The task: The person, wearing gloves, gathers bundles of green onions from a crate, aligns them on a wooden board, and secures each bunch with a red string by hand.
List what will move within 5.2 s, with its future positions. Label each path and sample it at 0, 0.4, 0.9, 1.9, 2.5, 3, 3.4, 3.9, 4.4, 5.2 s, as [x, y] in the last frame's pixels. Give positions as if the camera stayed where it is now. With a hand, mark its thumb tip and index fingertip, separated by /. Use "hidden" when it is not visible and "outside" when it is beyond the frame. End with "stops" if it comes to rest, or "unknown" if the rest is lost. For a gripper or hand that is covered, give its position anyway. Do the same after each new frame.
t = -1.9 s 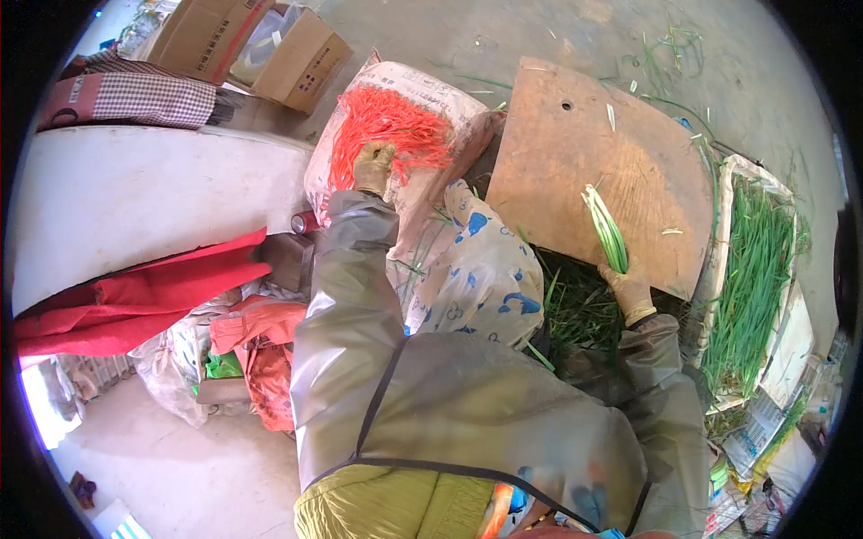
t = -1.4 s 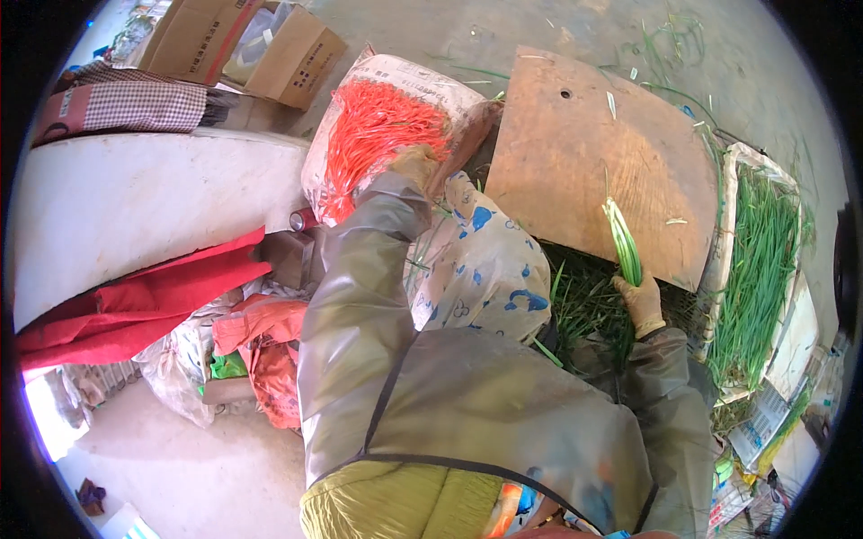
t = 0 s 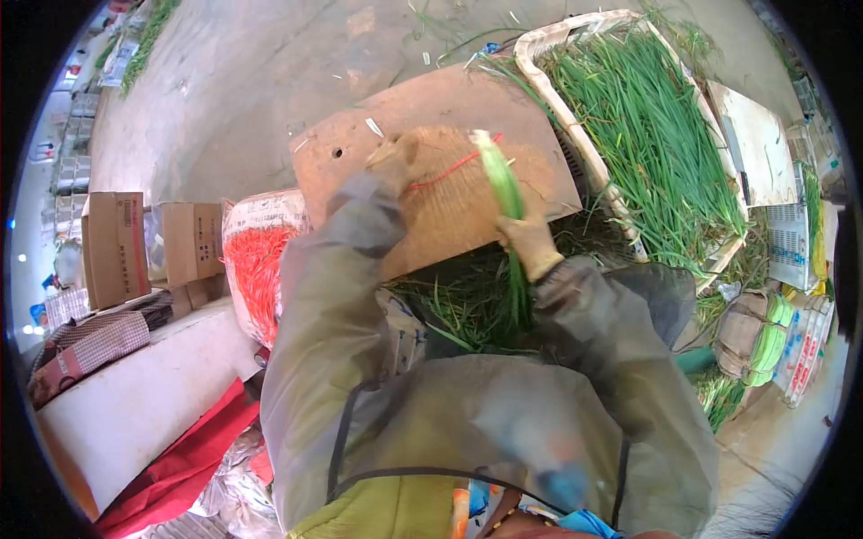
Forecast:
small bunch of green onions: [510, 209] [510, 257] [555, 264] [499, 372] stops
large bunch of green onions: hidden hidden [696, 174] [697, 154] [647, 169] [762, 136] [781, 193] [584, 358] [470, 378] [466, 387]
red string: [452, 168] [478, 161] stops
left hand: [435, 154]/[419, 131] [374, 195]/[366, 172] [464, 258]/[467, 238] [496, 319]/[500, 301] [508, 325]/[514, 305] [505, 323]/[510, 303] [661, 385]/[741, 330] [553, 478]/[584, 420] [444, 460]/[496, 421] [448, 470]/[487, 445]
right hand: [504, 213]/[508, 197] [434, 186]/[447, 168] [713, 228]/[722, 213] [724, 210]/[719, 191] [660, 232]/[668, 223] [791, 216]/[792, 192] [814, 284]/[815, 245] [724, 384]/[762, 283] [591, 395]/[551, 366] [554, 367]/[549, 348]

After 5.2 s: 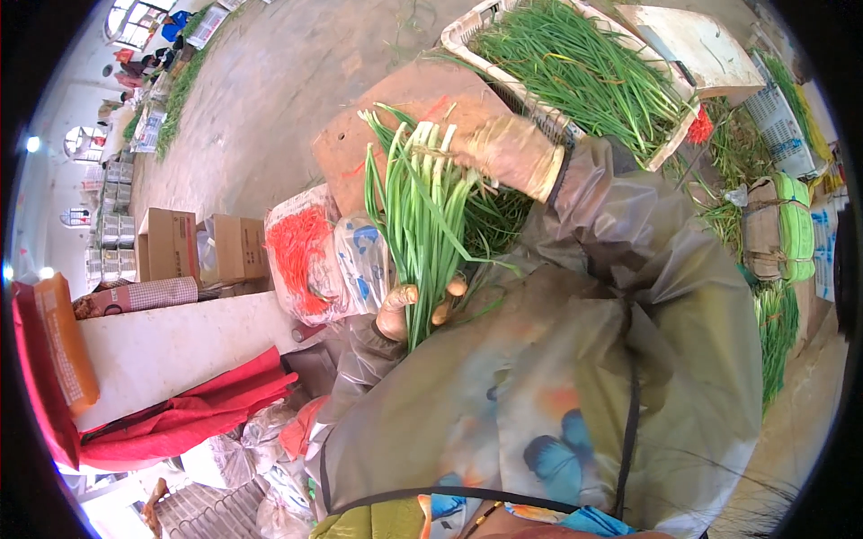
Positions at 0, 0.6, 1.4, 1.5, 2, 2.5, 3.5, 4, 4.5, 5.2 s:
large bunch of green onions: [425, 229] [377, 235] [391, 249] [392, 249] [402, 248] [395, 248] [380, 257] [372, 256] stops
left hand: [408, 291]/[453, 281] [383, 322]/[418, 299] [420, 306]/[413, 259] [420, 307]/[416, 260] [431, 316]/[434, 272] [423, 313]/[423, 268] [406, 323]/[422, 281] [406, 326]/[418, 281] [405, 322]/[417, 276] [413, 319]/[419, 271]
right hand: [459, 157]/[449, 145] [503, 147]/[495, 130] [461, 186]/[453, 185] [465, 178]/[457, 183] [538, 120]/[533, 121] [466, 201]/[467, 208] [593, 88]/[597, 83] [466, 231]/[485, 263] [469, 282]/[482, 279] [470, 176]/[444, 145]

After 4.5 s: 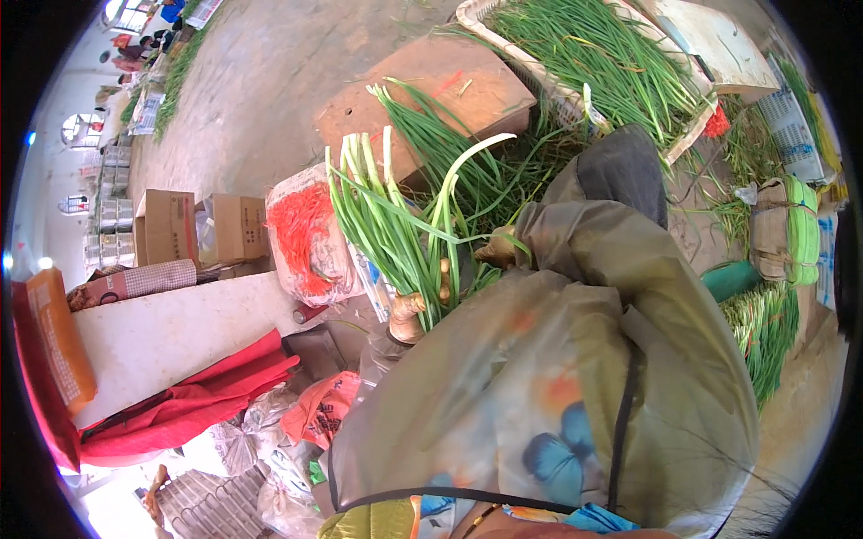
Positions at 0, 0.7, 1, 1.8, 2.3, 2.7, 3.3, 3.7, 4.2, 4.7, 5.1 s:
large bunch of green onions: [388, 236] [390, 231] [388, 233] [407, 203] [386, 199] [402, 174] [418, 205] [424, 202] [443, 200] [375, 209] [412, 201]
few green onion stalks: hidden hidden hidden hidden [565, 116] [511, 183] [510, 173] [532, 165] [524, 91] [558, 111] [512, 145]
left hand: [421, 306]/[433, 256] [429, 303]/[435, 252] [427, 306]/[432, 244] [444, 283]/[455, 242] [422, 266]/[424, 218] [447, 246]/[446, 213] [426, 260]/[441, 221] [442, 267]/[448, 229] [449, 271]/[469, 242] [407, 272]/[423, 243] [434, 271]/[441, 222]
right hand: [479, 263]/[492, 261] [499, 153]/[469, 119] [467, 117]/[450, 134] [440, 161]/[441, 158] [528, 76]/[527, 68] [475, 156]/[482, 144] [461, 136]/[461, 141] [486, 126]/[487, 116] [486, 129]/[487, 121] [540, 67]/[540, 71] [480, 84]/[479, 88]

